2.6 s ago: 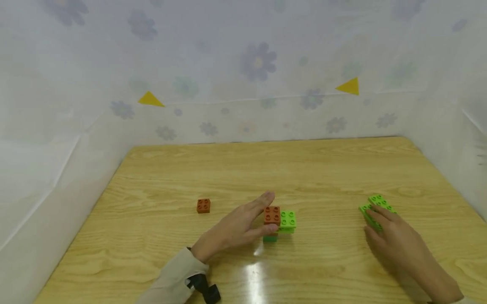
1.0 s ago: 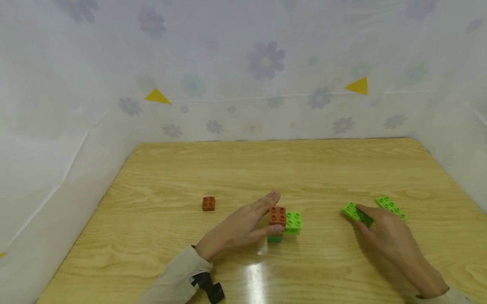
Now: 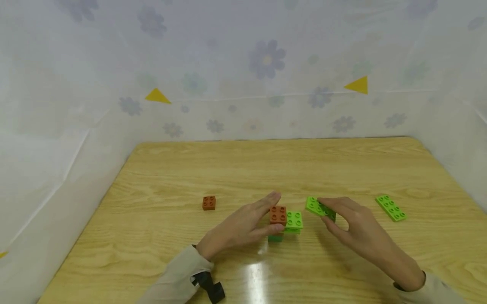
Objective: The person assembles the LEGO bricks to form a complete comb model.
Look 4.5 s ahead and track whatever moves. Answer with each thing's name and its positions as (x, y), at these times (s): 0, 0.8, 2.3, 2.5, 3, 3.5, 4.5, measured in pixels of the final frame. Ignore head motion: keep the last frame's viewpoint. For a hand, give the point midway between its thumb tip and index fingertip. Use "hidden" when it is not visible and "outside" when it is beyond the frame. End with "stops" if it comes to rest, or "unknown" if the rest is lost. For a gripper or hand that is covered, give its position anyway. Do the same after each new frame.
lime green 2x4 LEGO plate: (320, 209) (308, 208) (285, 213) stops
right hand: (320, 209) (309, 209) (287, 215) (287, 216) (287, 217) (293, 219) (293, 217)

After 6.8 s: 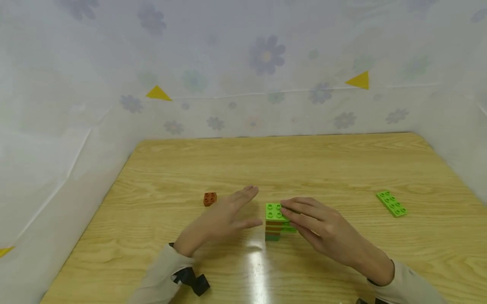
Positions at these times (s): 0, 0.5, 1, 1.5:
reddish-brown 2x2 LEGO brick: (210, 198) (211, 200) (214, 201) (233, 200)
left hand: (260, 203) (216, 198) (218, 202) (238, 200)

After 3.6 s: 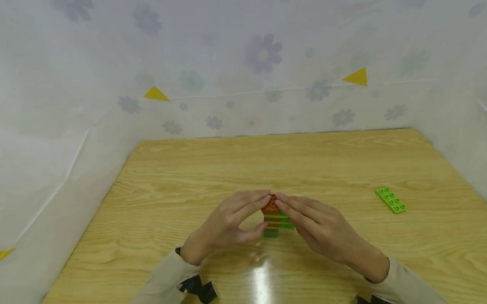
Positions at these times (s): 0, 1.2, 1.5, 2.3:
left hand: (272, 212) (271, 214) (271, 212) (274, 197)
right hand: (286, 212) (287, 213) (286, 211) (378, 202)

